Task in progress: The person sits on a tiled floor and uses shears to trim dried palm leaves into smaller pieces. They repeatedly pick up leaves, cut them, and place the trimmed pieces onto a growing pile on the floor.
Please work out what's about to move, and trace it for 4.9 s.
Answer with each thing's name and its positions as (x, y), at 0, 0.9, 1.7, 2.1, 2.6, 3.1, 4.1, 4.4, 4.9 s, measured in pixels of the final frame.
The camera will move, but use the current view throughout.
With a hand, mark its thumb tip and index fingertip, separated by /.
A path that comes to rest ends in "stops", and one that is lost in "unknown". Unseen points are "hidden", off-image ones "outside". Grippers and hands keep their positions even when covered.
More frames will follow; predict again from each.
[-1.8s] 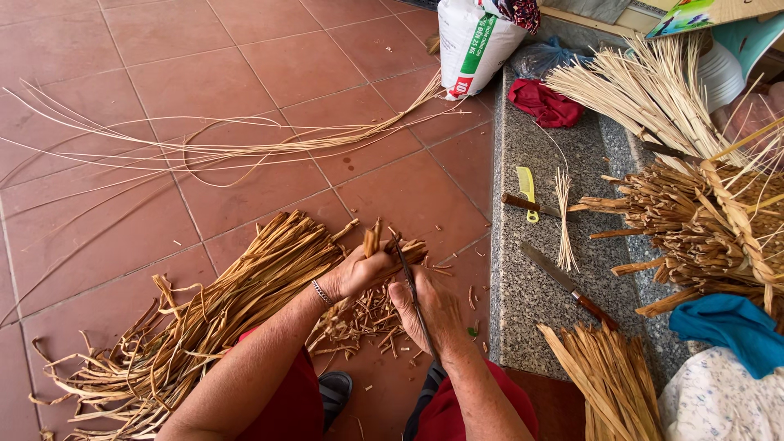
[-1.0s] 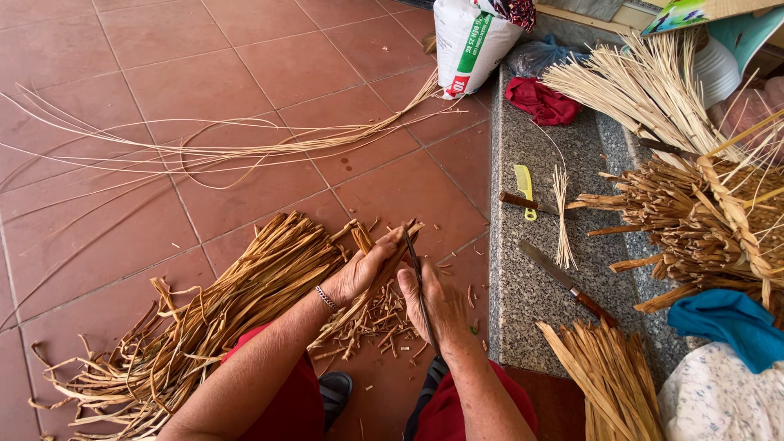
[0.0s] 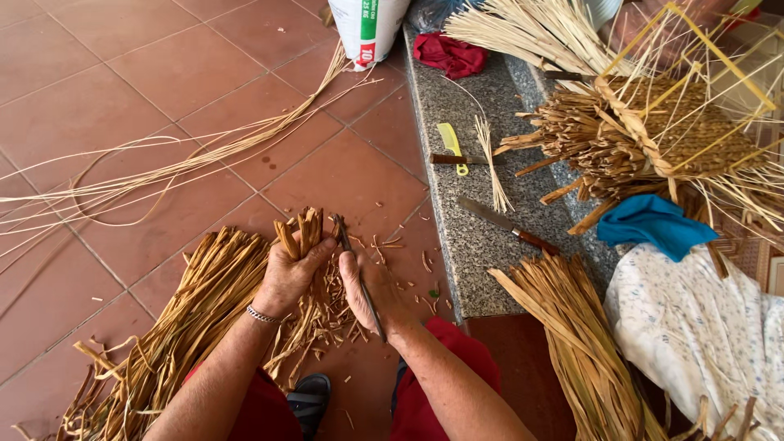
black metal shears: (356, 272) (360, 275) (344, 281) (464, 288) (504, 358) stops
small bunch of dried palm leaves: (301, 245) (324, 242) (313, 267) (271, 249) (310, 262) (322, 248) (404, 290) (371, 289) (365, 281)
left hand: (330, 245)/(332, 238) (341, 234)/(333, 226) (330, 272)/(320, 255) (302, 252)/(301, 247) (344, 251)/(344, 244) (312, 206)/(309, 213) (375, 264)/(369, 225) (388, 318)/(400, 270) (330, 290)/(339, 272)
right hand: (349, 256)/(344, 243) (338, 277)/(356, 254) (330, 265)/(337, 266) (449, 280)/(473, 268) (445, 321)/(477, 304) (370, 305)/(362, 303) (420, 296)/(412, 286) (388, 308)/(383, 285) (421, 294)/(421, 285)

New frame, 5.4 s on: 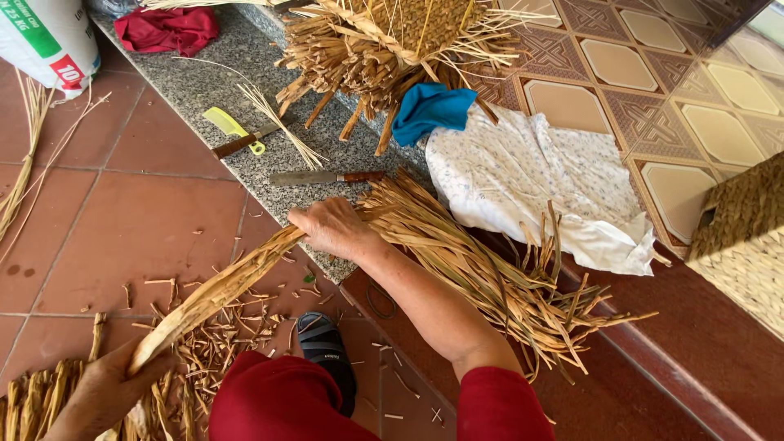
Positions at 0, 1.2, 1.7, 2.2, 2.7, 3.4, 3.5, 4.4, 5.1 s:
black metal shears: (374, 294) (373, 277) (370, 275) (375, 274) (280, 287) (255, 299) (261, 292) (258, 294) (252, 282)
small bunch of dried palm leaves: (218, 292) (191, 275) (165, 275) (145, 271) (158, 267) (163, 274) (163, 271) (178, 275) (184, 291)
left hand: (175, 360)/(170, 348) (205, 273)/(209, 282) (196, 279)/(185, 260) (166, 267)/(164, 277) (166, 268)/(173, 277) (179, 265)/(192, 279) (178, 266)/(192, 279) (168, 270)/(190, 283) (161, 277)/(200, 292)
right hand: (304, 226)/(304, 224) (365, 272)/(370, 257) (371, 282)/(375, 263) (374, 274)/(381, 263) (279, 301)/(271, 267) (233, 304)/(242, 270) (248, 297)/(244, 274) (261, 289)/(236, 291) (274, 257)/(230, 275)

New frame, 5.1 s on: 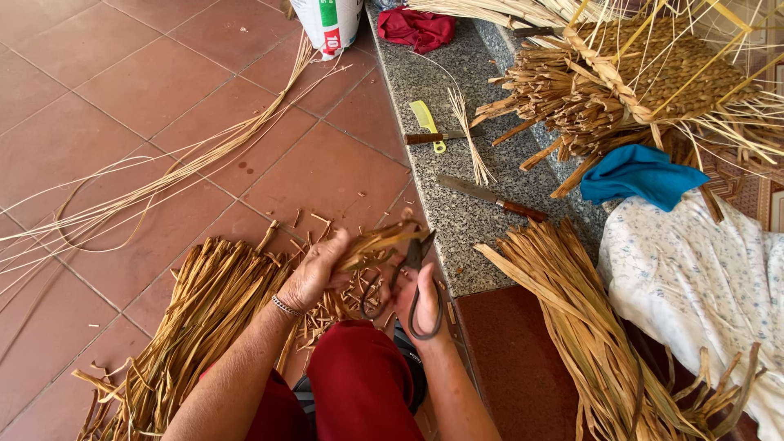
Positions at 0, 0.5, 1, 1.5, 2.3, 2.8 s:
black metal shears: (409, 276) (436, 247) (431, 204) (434, 188) (455, 193) (457, 211)
small bunch of dried palm leaves: (355, 254) (396, 254) (387, 221) (381, 211) (399, 212) (420, 225)
left hand: (348, 235)/(363, 260) (379, 287)/(380, 264) (373, 263)/(368, 256) (363, 246)/(360, 240) (362, 246)/(359, 228) (329, 216)/(325, 213)
right hand: (435, 263)/(390, 258) (416, 233)/(420, 221) (388, 199)/(407, 180) (396, 183)/(411, 166) (420, 187)/(432, 178) (424, 207)/(441, 194)

